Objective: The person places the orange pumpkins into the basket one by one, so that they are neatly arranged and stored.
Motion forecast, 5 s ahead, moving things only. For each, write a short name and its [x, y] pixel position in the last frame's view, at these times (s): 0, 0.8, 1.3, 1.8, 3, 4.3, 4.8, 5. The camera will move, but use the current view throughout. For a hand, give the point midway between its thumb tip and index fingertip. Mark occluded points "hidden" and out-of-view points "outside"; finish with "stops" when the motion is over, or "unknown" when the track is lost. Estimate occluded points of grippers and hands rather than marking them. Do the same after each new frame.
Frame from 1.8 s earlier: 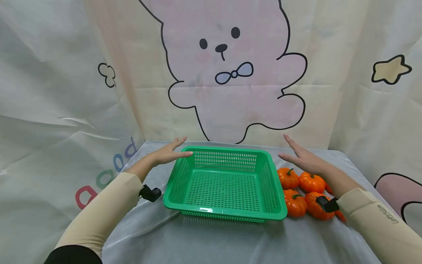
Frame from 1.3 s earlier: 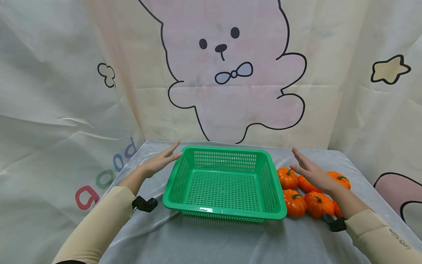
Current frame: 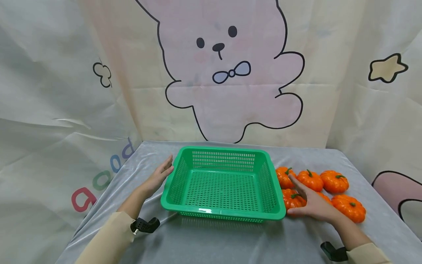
small orange pumpkin: [293, 202] [293, 202] [293, 202] [293, 202] [292, 201] [293, 193] [293, 187] [293, 183]
left hand: [175, 162] [176, 166] [179, 170] stops
right hand: [293, 192] [294, 196] [293, 198] [292, 199] [291, 201] [294, 193] [296, 186] [295, 182]

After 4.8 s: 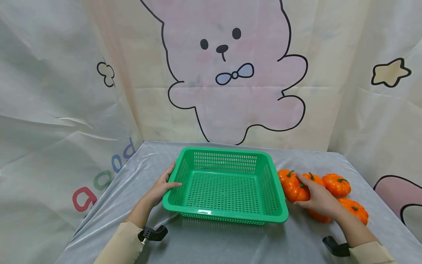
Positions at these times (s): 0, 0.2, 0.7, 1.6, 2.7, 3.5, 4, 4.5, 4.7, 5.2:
small orange pumpkin: [296, 190] [296, 186] [292, 176] [281, 163] [259, 156] [236, 153] [224, 154] [215, 159] [212, 162] [207, 165]
right hand: [299, 189] [297, 185] [295, 174] [283, 160] [261, 154] [237, 152] [225, 153] [215, 158] [212, 161] [207, 164]

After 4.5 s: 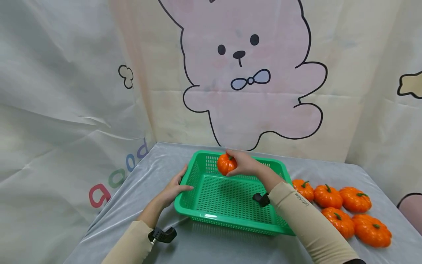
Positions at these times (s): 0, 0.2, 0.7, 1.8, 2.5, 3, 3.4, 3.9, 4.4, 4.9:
small orange pumpkin: [228, 164] [224, 167] [219, 170] [209, 175] [206, 178] [206, 178] [207, 178] stops
right hand: [228, 163] [224, 166] [219, 169] [210, 174] [207, 176] [207, 176] [208, 177] [208, 177] [207, 175] [208, 167]

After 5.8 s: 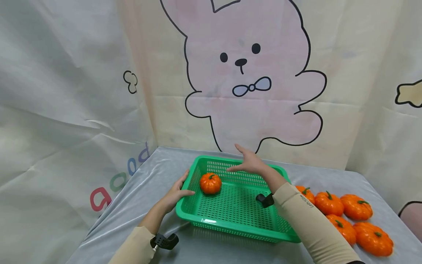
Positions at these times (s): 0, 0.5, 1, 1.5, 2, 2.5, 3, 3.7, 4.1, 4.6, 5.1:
right hand: [234, 157] [249, 154] [274, 154] [293, 161] [299, 172] [299, 178] [297, 181] [306, 184] [307, 189] stops

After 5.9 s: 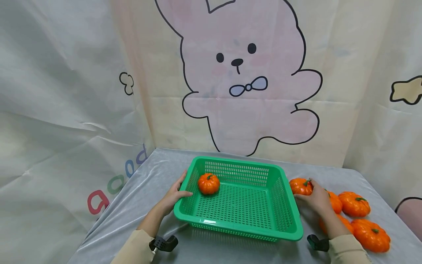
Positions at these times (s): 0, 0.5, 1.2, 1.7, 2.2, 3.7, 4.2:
small orange pumpkin: [301, 188] [305, 171] [280, 153] [261, 151] [251, 153] [234, 175] [232, 181]
right hand: [307, 187] [310, 170] [285, 151] [266, 150] [255, 152] [236, 175] [233, 180]

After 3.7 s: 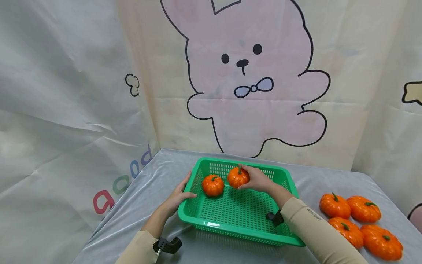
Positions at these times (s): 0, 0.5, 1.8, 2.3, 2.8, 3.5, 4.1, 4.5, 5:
small orange pumpkin: [239, 177] [237, 183] [235, 188] stops
right hand: [241, 177] [238, 182] [237, 187] [237, 185] [238, 186] [238, 182] [243, 167] [257, 155] [289, 151]

